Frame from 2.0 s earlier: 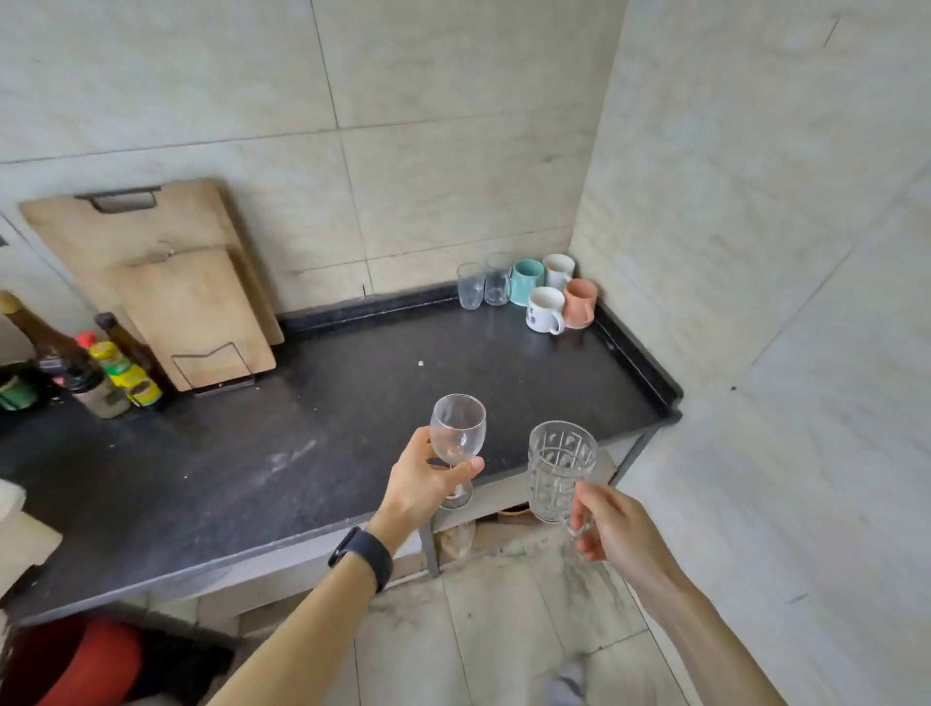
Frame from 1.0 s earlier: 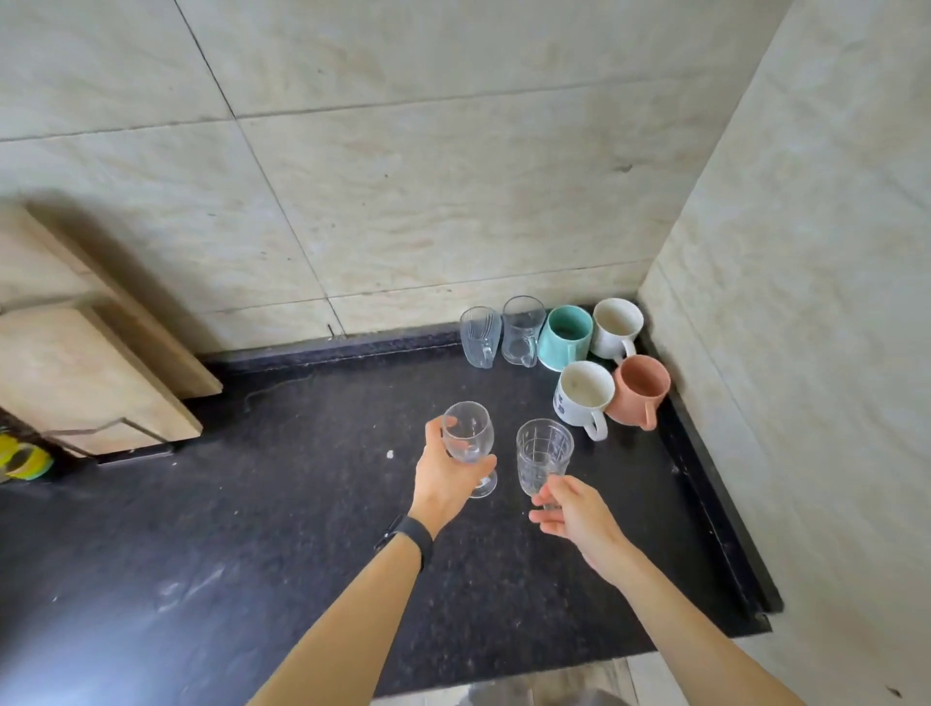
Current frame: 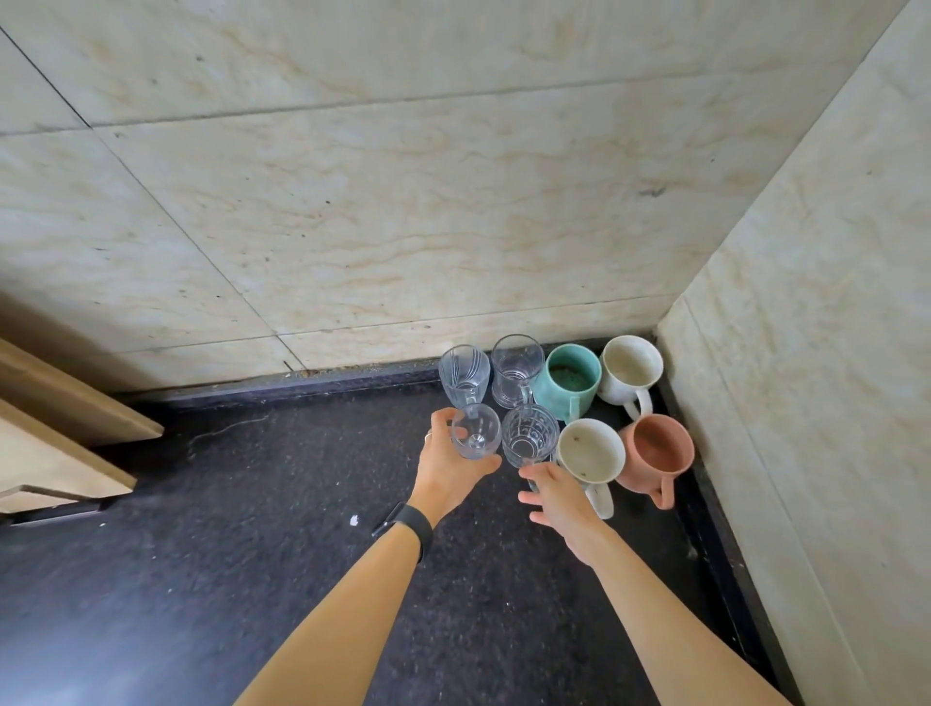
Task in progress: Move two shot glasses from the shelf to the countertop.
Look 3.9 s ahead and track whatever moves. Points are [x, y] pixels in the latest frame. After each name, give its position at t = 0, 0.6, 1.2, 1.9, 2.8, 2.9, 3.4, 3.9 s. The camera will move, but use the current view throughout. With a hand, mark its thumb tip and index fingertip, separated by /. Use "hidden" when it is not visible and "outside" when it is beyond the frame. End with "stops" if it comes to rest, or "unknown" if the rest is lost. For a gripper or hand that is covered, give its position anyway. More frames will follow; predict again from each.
left hand: [500, 459]/[464, 416] [447, 498]/[436, 465] outside unknown
right hand: [528, 472]/[516, 471] [537, 515]/[531, 487] outside unknown

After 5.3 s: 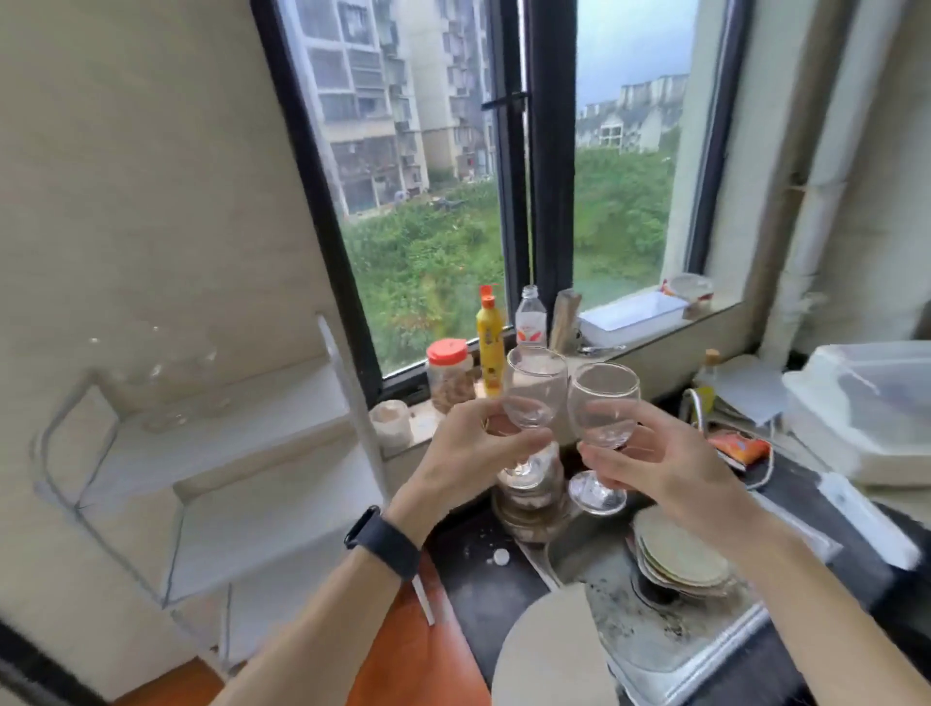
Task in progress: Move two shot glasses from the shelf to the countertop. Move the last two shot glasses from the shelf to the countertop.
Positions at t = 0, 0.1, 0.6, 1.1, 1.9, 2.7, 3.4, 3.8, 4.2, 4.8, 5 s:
small stemmed shot glass: [532, 403] [643, 407] outside outside outside outside outside outside outside stops
small stemmed shot glass: [602, 421] [733, 437] outside hidden outside outside outside outside outside stops
left hand: [552, 439]/[543, 418] [668, 446]/[653, 423] outside outside outside outside outside outside outside outside outside
right hand: [586, 455]/[584, 410] [715, 476]/[715, 427] outside unknown

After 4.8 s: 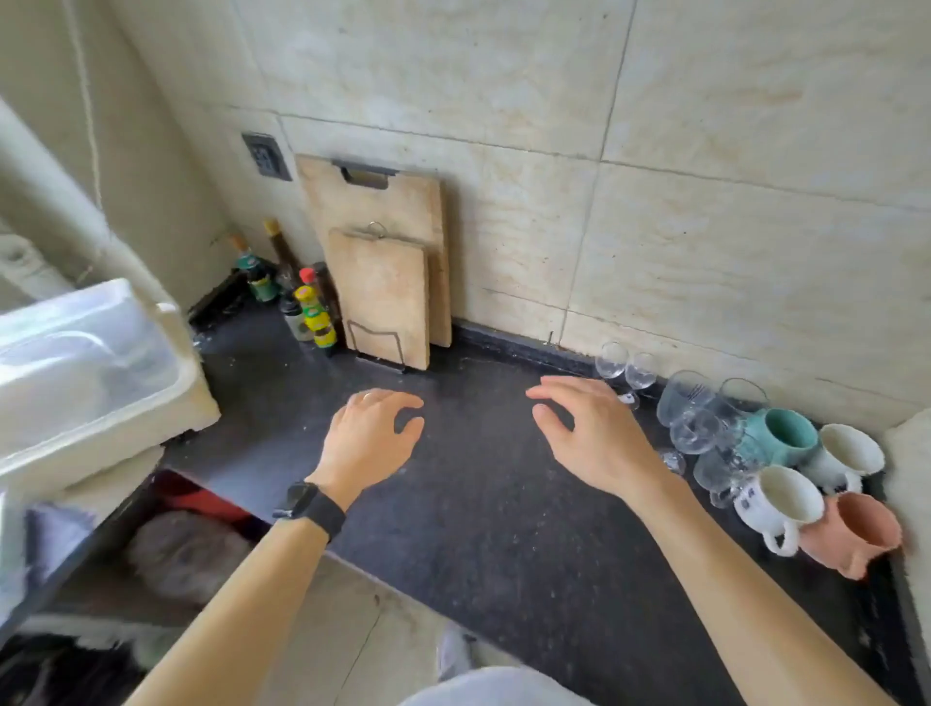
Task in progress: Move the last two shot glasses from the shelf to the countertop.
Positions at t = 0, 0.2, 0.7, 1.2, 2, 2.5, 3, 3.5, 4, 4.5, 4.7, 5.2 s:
left hand: [417, 417]/[420, 401] [240, 506]/[237, 471] unknown
right hand: [540, 409]/[529, 394] [402, 458]/[387, 436] unknown

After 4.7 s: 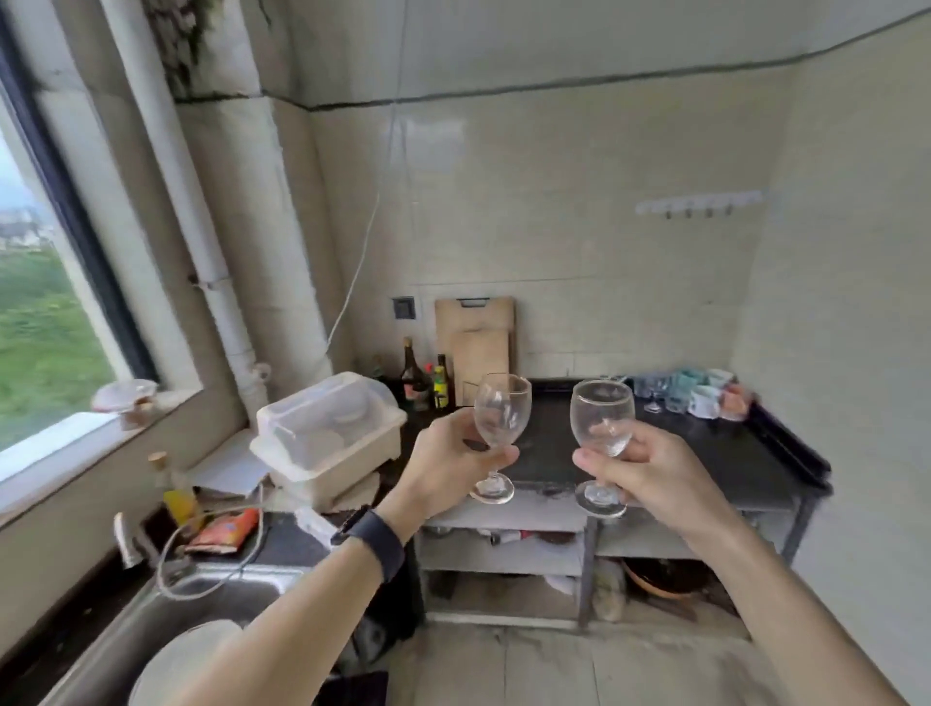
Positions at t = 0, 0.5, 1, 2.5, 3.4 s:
small stemmed shot glass: [499, 422] [599, 381] [622, 432] [607, 384] [606, 383]
small stemmed shot glass: [602, 432] [693, 388] [701, 450] [628, 386] [624, 384]
left hand: [516, 452]/[508, 426] [606, 398]/[599, 382] [630, 443]/[624, 432] [616, 387]/[604, 382] [608, 392]/[598, 385]
right hand: [573, 455]/[583, 437] [667, 395]/[681, 389] [681, 452]/[697, 451] [619, 389]/[628, 384] [619, 389]/[630, 386]

